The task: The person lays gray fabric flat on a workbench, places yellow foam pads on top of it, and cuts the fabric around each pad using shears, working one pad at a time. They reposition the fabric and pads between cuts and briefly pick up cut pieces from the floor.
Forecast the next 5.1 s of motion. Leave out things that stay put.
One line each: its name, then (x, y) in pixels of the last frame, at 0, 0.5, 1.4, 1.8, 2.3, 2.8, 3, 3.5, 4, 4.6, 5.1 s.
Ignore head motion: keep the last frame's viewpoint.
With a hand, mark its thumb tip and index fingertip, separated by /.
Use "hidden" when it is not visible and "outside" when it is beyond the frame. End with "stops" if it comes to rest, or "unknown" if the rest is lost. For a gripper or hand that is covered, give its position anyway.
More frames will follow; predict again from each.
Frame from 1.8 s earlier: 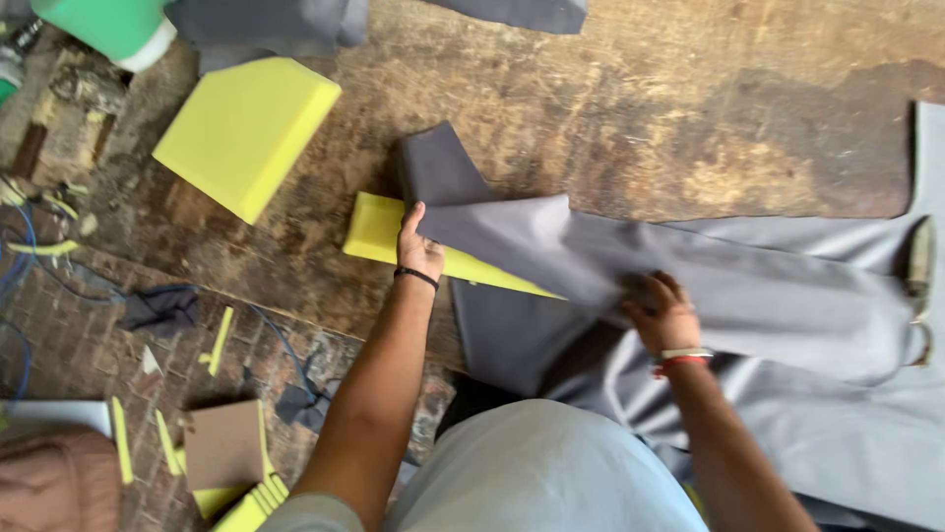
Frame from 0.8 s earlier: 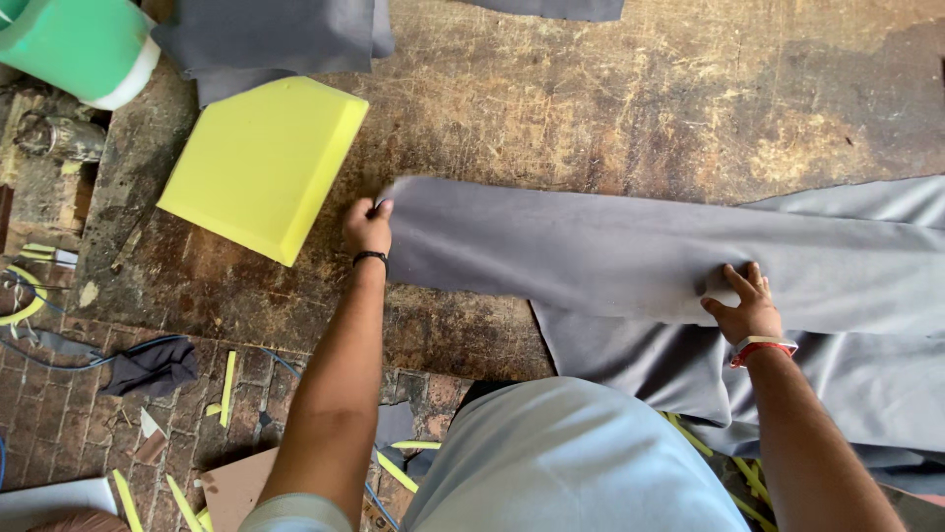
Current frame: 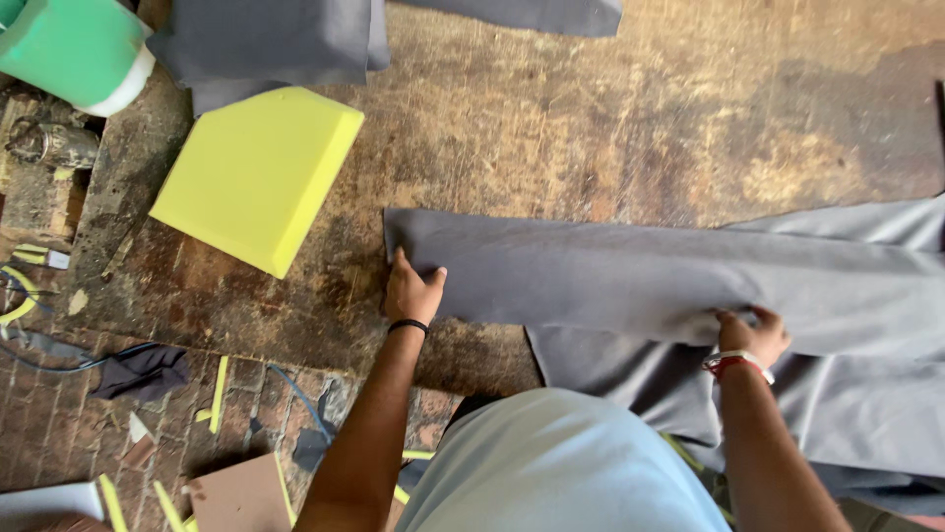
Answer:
long gray fabric strip: (672, 282) (675, 280) (594, 109) outside outside stops
large gray fabric sheet: (790, 392) (790, 392) (790, 392) (790, 392) (790, 392) (802, 348) (800, 331) (792, 324) (746, 304) (734, 269) (774, 266)
metal shears: outside outside outside outside outside outside outside outside outside outside (694, 200)
left hand: (441, 270)/(396, 250) (454, 243)/(399, 227) (178, 27)/(191, 19) (327, 67)/(325, 69) (511, 244)/(494, 227) (543, 321)/(526, 309) (519, 256)/(510, 246) (517, 94)/(507, 81) (504, 142)/(496, 129) (517, 102)/(509, 90) (537, 107)/(511, 74)
right hand: (720, 307)/(755, 305) (747, 290)/(745, 312) (705, 99)/(686, 95) outside (624, 162)/(616, 162) (816, 346)/(828, 340) (846, 313)/(898, 299) (925, 299)/(944, 309) (911, 202)/outside (902, 134)/outside (657, 250)/(670, 208)

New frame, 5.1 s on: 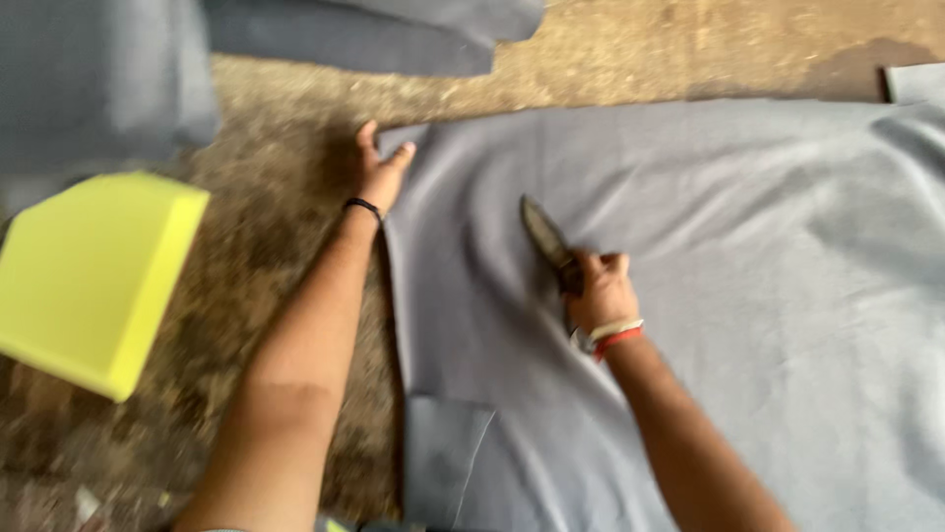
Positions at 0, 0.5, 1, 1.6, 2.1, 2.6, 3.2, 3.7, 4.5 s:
large gray fabric sheet: (694, 310) (664, 301) (624, 328) (682, 321) (682, 321) (675, 316) (646, 337) stops
metal shears: (565, 266) (545, 295) (545, 295) (545, 295) (581, 273) (595, 284) (508, 470) outside outside
left hand: (414, 146)/(376, 112) (461, 506)/(413, 476) (353, 477)/(350, 477) (382, 422)/(382, 403) (500, 226)/(488, 177) (421, 128)/(414, 123) (514, 427)/(522, 430) outside outside
right hand: (569, 296)/(577, 247) (464, 395)/(478, 362) (363, 391)/(372, 363) (494, 342)/(502, 326) (606, 337)/(612, 307) (605, 346)/(618, 327) (481, 466)/(497, 501) outside outside

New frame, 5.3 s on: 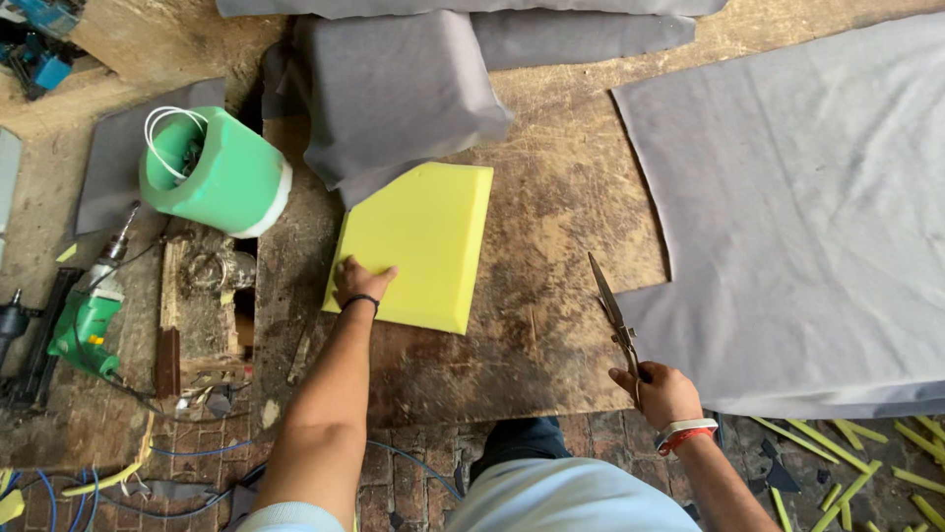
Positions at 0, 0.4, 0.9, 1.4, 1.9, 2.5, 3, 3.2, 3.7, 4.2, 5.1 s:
metal shears: (620, 328) (642, 303) (717, 277) (791, 310) (794, 312) (795, 324) (806, 316) (795, 326) (597, 325) (632, 318) (696, 319)
square yellow foam pad: (412, 245) (427, 251) (520, 271) (737, 163) (755, 157) (757, 154) (755, 154) (754, 167) stops
left hand: (400, 267)/(355, 250) (391, 270)/(355, 273) (445, 302)/(450, 303) (680, 205)/(660, 199) (696, 193)/(655, 200) (690, 190)/(668, 194) (689, 190)/(659, 195) (661, 204)/(627, 188) (566, 283)/(567, 229) (657, 285)/(681, 291) (669, 301)/(682, 305)
right hand: (609, 370)/(635, 395) (629, 340)/(643, 365) (698, 311)/(704, 332) (758, 338)/(760, 361) (758, 339)/(759, 362) (761, 351)/(759, 375) (769, 346)/(768, 368) (763, 355)/(755, 381) (557, 330)/(546, 351) (600, 293)/(582, 310) (663, 299)/(645, 316)

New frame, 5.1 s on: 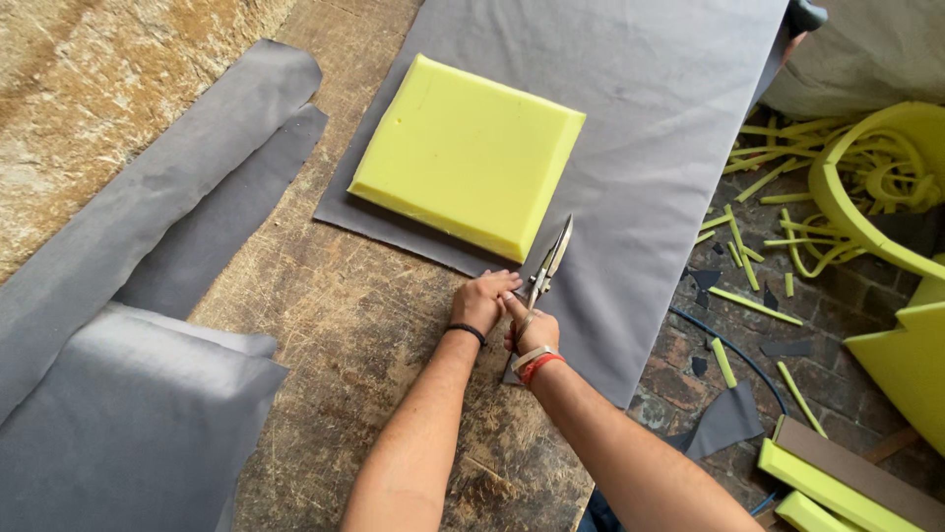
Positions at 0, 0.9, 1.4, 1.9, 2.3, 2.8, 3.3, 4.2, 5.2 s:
large gray fabric sheet: (628, 148) (628, 148) (628, 148) (605, 59) (554, 10) stops
metal shears: (542, 281) (580, 179) (602, 118) (636, 108) (589, 82) (534, 52) (498, 35) outside outside
square yellow foam pad: (467, 157) (467, 157) (467, 157) (467, 157) (467, 157) (467, 157) (467, 157) (467, 157) (422, 145)
square gray fabric piece: hidden hidden hidden hidden hidden hidden hidden (392, 259) (380, 238)
left hand: (513, 283)/(524, 276) (501, 289)/(508, 286) (492, 297)/(496, 293) (513, 200)/(514, 191) (531, 162)/(458, 143) (526, 167)/(452, 152) (529, 167)/(456, 154) (529, 165)/(458, 151) (443, 277)/(441, 292)
right hand: (508, 289)/(513, 313) (541, 197)/(547, 221) (554, 153)/(564, 178) (638, 164)/(657, 170) (611, 143)/(626, 149) (546, 129)/(570, 140) (504, 123)/(531, 127) (421, 87)/(450, 82) (507, 160)/(502, 123)

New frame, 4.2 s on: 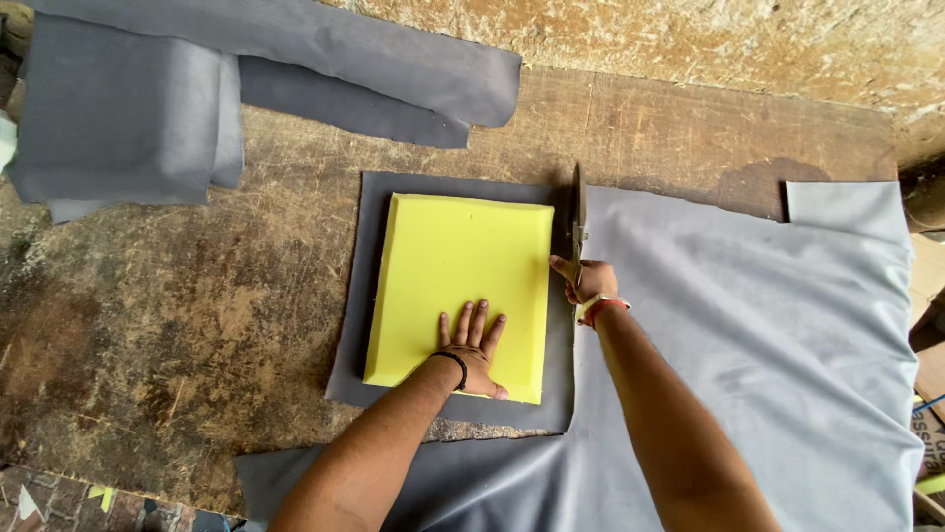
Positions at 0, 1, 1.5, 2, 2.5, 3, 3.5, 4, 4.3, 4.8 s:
metal shears: (577, 236) (616, 360) stops
square yellow foam pad: (461, 296) (465, 288) (448, 288) (378, 359) (378, 359) (378, 359) (378, 359) (378, 359) (378, 359) hidden
square gray fabric piece: (357, 296) (380, 275) (288, 312) (128, 269) (314, 130) (292, 198) (295, 206) (333, 234) (392, 311) (401, 337)
left hand: (501, 398)/(501, 315) (375, 342)/(363, 343) (190, 291)/(196, 285) (69, 130)/(113, 101) (111, 30)/(152, 41) (202, 146)/(227, 157) (167, 138)/(192, 143) (175, 278)/(211, 277) (299, 368)/(316, 374) (305, 398)/(313, 412)
right hand: (551, 257)/(570, 284) (511, 368)/(557, 348) (511, 325)/(533, 337) (428, 353)/(458, 343) (469, 118)/(454, 127) (354, 209)/(353, 227) (397, 180)/(396, 183) (559, 258)/(558, 246) (540, 359)/(541, 346) (545, 402)/(547, 391)

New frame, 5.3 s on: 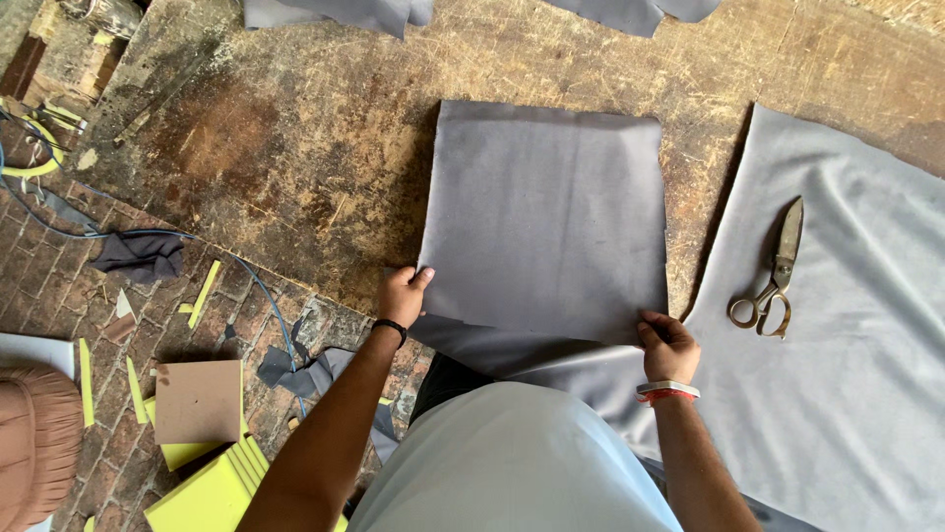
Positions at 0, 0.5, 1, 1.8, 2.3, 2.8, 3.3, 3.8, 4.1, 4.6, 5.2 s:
large gray fabric sheet: (820, 340) (820, 340) (820, 340) (820, 340) (773, 386) (746, 365) (729, 355) (498, 285) (498, 285) hidden hidden
metal shears: (781, 270) (781, 270) (781, 270) (781, 270) (770, 269) (771, 281) (574, 302) (473, 207) hidden hidden hidden
square gray fabric piece: (545, 222) (545, 214) (466, 118) (311, 36) (311, 36) (311, 36) (311, 36) (311, 36) hidden hidden hidden
left hand: (434, 269)/(421, 291) (483, 269)/(444, 238) (382, 149)/(378, 148) (398, 243)/(388, 216) (428, 308)/(418, 298) (437, 176)/(429, 172) (426, 226)/(427, 206) (311, 390)/(300, 376) (276, 530)/(270, 527) outside (214, 503)/(213, 505)
right hand: (642, 322)/(645, 313) (569, 284)/(618, 262) (523, 178)/(548, 191) (565, 275)/(574, 274) (731, 318)/(790, 324) (731, 294)/(735, 291) (567, 338)/(585, 333) (497, 245)/(509, 218) (346, 317)/(348, 304) (210, 459)/(212, 444) (195, 421)/(204, 416)

